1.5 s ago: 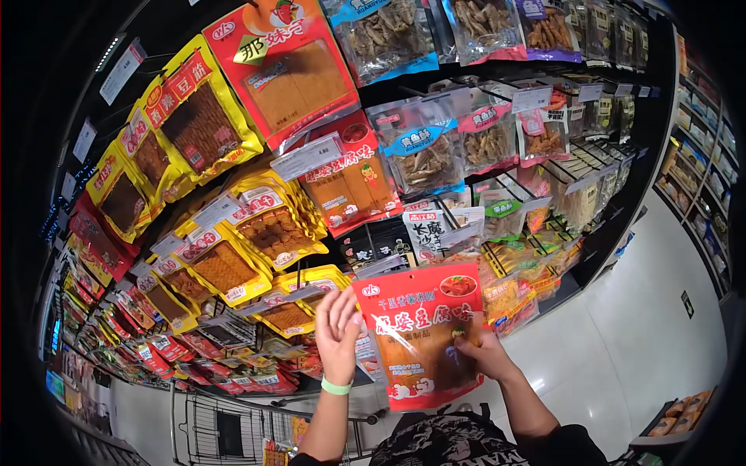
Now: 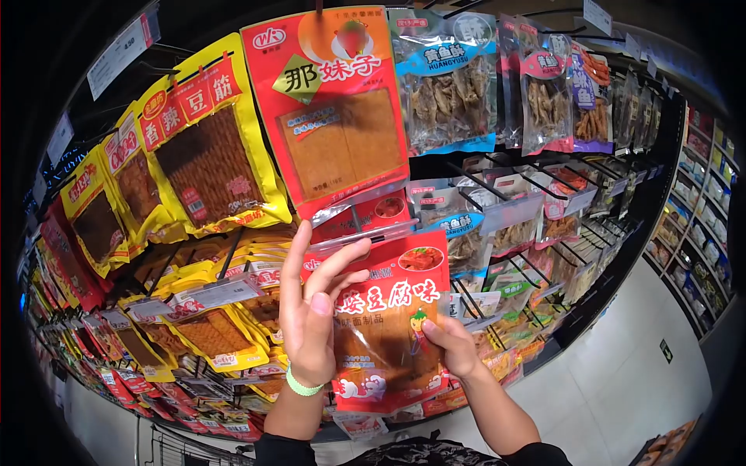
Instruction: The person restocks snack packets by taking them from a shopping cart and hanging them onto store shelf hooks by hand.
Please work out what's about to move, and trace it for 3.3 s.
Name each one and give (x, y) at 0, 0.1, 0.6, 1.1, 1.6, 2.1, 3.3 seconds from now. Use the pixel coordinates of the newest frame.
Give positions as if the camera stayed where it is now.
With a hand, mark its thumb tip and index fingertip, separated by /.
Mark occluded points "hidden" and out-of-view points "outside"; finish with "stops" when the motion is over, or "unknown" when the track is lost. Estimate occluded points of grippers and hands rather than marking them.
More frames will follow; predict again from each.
red tofu snack packet: (385, 323) (386, 325) (386, 324) (385, 322) (382, 321) (382, 295) (379, 276)
clear hinged price tag holder: hidden (357, 237) (356, 236) (355, 240) (361, 256) stops
right hand: (428, 324)/(407, 321) (427, 323)/(407, 320) (426, 322)/(406, 316) (423, 318)/(404, 313) (422, 317)/(403, 314) (413, 296)/(399, 291) (461, 380)/(456, 373)

